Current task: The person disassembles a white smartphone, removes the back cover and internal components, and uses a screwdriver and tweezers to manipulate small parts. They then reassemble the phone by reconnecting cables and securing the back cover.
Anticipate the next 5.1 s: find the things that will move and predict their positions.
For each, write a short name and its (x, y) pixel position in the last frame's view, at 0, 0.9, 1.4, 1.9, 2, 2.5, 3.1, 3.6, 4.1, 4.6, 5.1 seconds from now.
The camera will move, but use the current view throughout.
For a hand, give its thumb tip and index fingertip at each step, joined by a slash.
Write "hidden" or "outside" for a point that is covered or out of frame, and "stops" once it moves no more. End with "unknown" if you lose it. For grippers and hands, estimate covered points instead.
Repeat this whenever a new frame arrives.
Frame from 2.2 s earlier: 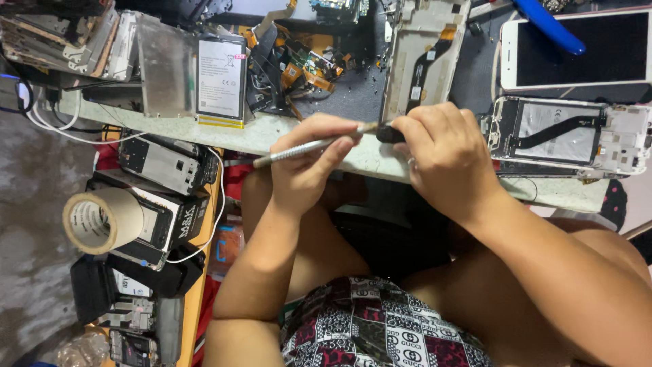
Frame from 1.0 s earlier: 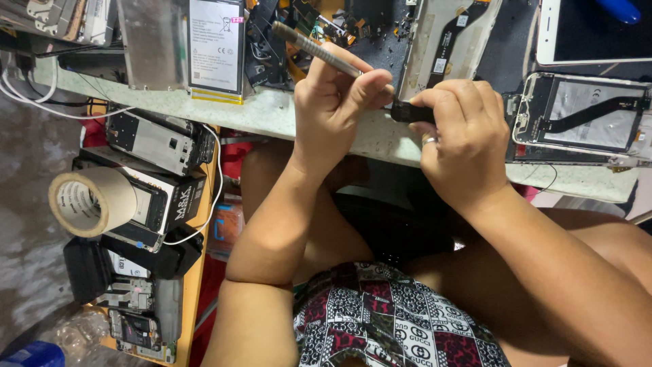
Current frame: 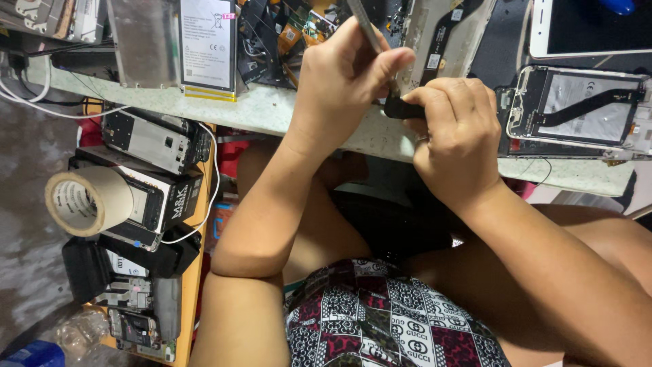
phone frame with black flex cable: (440, 43) (448, 34) (442, 45) (425, 72) (426, 72) (432, 69) (432, 73) (427, 73) (427, 68) (433, 56) (444, 34)
silver craft knife with knurled grip: (367, 29) hidden hidden outside outside outside outside outside outside outside hidden
left hand: (407, 53)/(384, 58) outside unknown
right hand: (412, 105)/(404, 84) (416, 117)/(411, 96) (424, 148)/(412, 125) (419, 163)/(414, 148) (422, 164)/(416, 151) (420, 159)/(412, 137) (422, 157)/(415, 143) (421, 159)/(410, 142) (428, 165)/(415, 147) (429, 155)/(411, 128) (424, 125)/(419, 101)

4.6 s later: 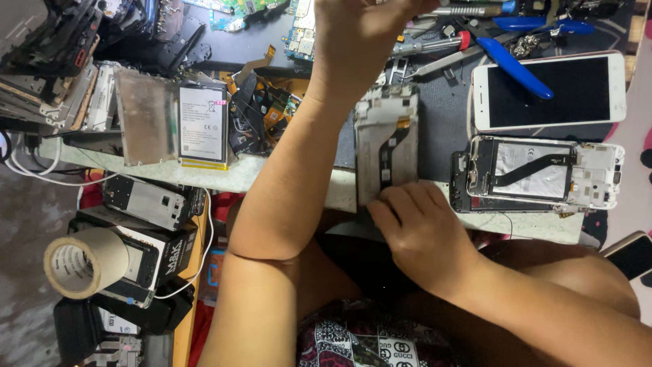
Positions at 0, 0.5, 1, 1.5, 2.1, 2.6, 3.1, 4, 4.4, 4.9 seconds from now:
phone frame with black flex cable: (388, 146) (395, 131) (384, 133) stops
thin flat metal pry tool: (383, 54) (345, 99) (314, 136) (333, 133) (345, 125) (355, 127) (357, 127) (356, 127) (354, 133) (352, 137)
right hand: (393, 225)/(375, 203) (387, 198)/(379, 182) (384, 197)/(373, 181) (384, 199)/(374, 184) (380, 199)/(376, 184) (374, 198)/(375, 181) (370, 195)/(373, 181) (381, 196)/(380, 182) stops

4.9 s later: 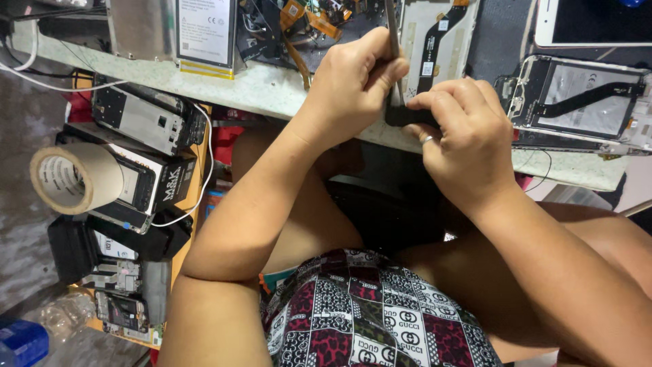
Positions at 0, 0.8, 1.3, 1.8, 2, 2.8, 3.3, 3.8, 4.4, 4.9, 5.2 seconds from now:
phone frame with black flex cable: (435, 43) (435, 48) (431, 45) (431, 49) (429, 47) (428, 50) (440, 42) (449, 10) (454, 7) (463, 0) (468, 4)
thin flat metal pry tool: (394, 43) (386, 45) (368, 46) (363, 42) (369, 43) (358, 66) (283, 53) (282, 87) (291, 72) (299, 69) (304, 66)
left hand: (405, 65)/(390, 62) (401, 67)/(396, 49) (396, 79)/(384, 53) (387, 62)/(384, 25) (391, 61)/(390, 26) (388, 84)/(376, 60) (349, 64)/(327, 49) (350, 91)/(325, 85) (357, 85)/(330, 80) (359, 82)/(332, 81) (356, 78)/(333, 76)
right hand: (415, 127)/(417, 104) (414, 129)/(422, 100) (411, 120)/(411, 99) (414, 126)/(412, 105) (417, 127)/(416, 108) (414, 124)/(411, 104) (411, 125)/(416, 103) (402, 100)/(417, 78) (407, 103)/(417, 70) (411, 100)/(416, 65) (414, 105)/(420, 69)

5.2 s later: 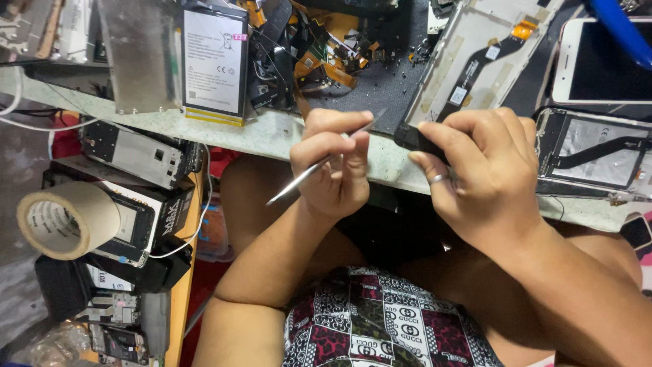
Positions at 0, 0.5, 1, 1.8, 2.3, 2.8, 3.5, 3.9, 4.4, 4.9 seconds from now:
phone frame with black flex cable: (474, 69) outside (501, 116) (490, 95) (484, 96) (475, 97) (457, 98) (456, 93) (461, 96) (462, 96)
thin flat metal pry tool: (326, 160) (457, 159) stops
red-capped precision screwdriver: hidden outside outside outside outside (442, 31) (355, 135) (377, 138) (400, 148) (390, 141)
left hand: (363, 136)/(342, 137) (385, 125)/(413, 92) (441, 37)/(465, 3) outside outside outside (389, 147)/(319, 127) (394, 147)/(376, 139) (407, 154)/(412, 156) (414, 153)/(403, 153)
right hand: (419, 157)/(427, 128) (585, 141)/(650, 104) (442, 222)/(458, 195) (429, 188)/(437, 167) (426, 185)/(432, 165) (420, 179)/(427, 156) (399, 161)/(411, 140) (410, 165)/(420, 148) (411, 163)/(422, 145) (402, 155)/(414, 139)

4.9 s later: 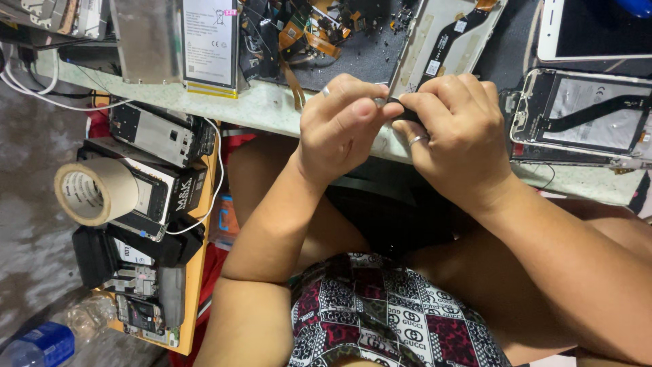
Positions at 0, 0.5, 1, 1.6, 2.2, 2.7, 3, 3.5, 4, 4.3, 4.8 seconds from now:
phone frame with black flex cable: (444, 45) (445, 46) (450, 38) (458, 29) (460, 28) (460, 28) (462, 35) (456, 42) stops
red-capped precision screwdriver: (380, 102) (385, 103) (382, 101) (382, 109) (385, 108) (387, 112) (352, 103) (361, 118) (379, 124) (376, 122) (359, 110)
left hand: (399, 109)/(380, 102) (402, 109)/(386, 103) (398, 107)/(375, 102) (403, 108)/(385, 115) (399, 110)/(382, 116) (399, 108)/(382, 116) (375, 99)/(323, 88) (383, 111)/(339, 115) (393, 116)/(375, 122) (395, 120)/(368, 121) (385, 109)/(329, 111)
right hand: (389, 113)/(397, 93) (390, 115)/(398, 94) (399, 121)/(411, 101) (405, 120)/(416, 96) (409, 122)/(416, 93) (410, 120)/(418, 93) (404, 117)/(417, 87) (396, 107)/(412, 82) (399, 108)/(414, 85) stops

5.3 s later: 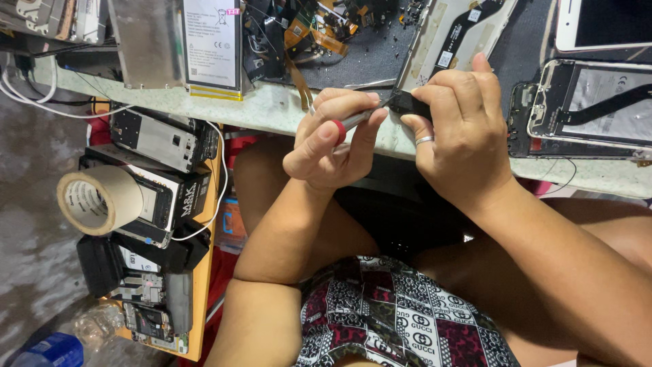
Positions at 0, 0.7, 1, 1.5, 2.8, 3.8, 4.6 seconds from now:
phone frame with black flex cable: (455, 39) (455, 39) (454, 39) (453, 40) (459, 20) (427, 147) (480, 114)
thin flat metal pry tool: (367, 85) (367, 85) (367, 85) (367, 85) (367, 85) (367, 85) (429, 38)
red-capped precision screwdriver: (356, 119) (365, 120) (376, 120) (353, 128) outside hidden hidden
left hand: (383, 111)/(325, 121) (385, 114)/(352, 123) (385, 116)/(369, 123) (381, 116)/(347, 134) outside (395, 128)/(415, 113) (372, 70)/(370, 66)
right hand: (400, 109)/(415, 86) (402, 111)/(416, 89) (403, 112)/(416, 89) (400, 111)/(415, 88) (409, 114)/(412, 82) (459, 131)/(439, 130) (523, 134)/(508, 103)

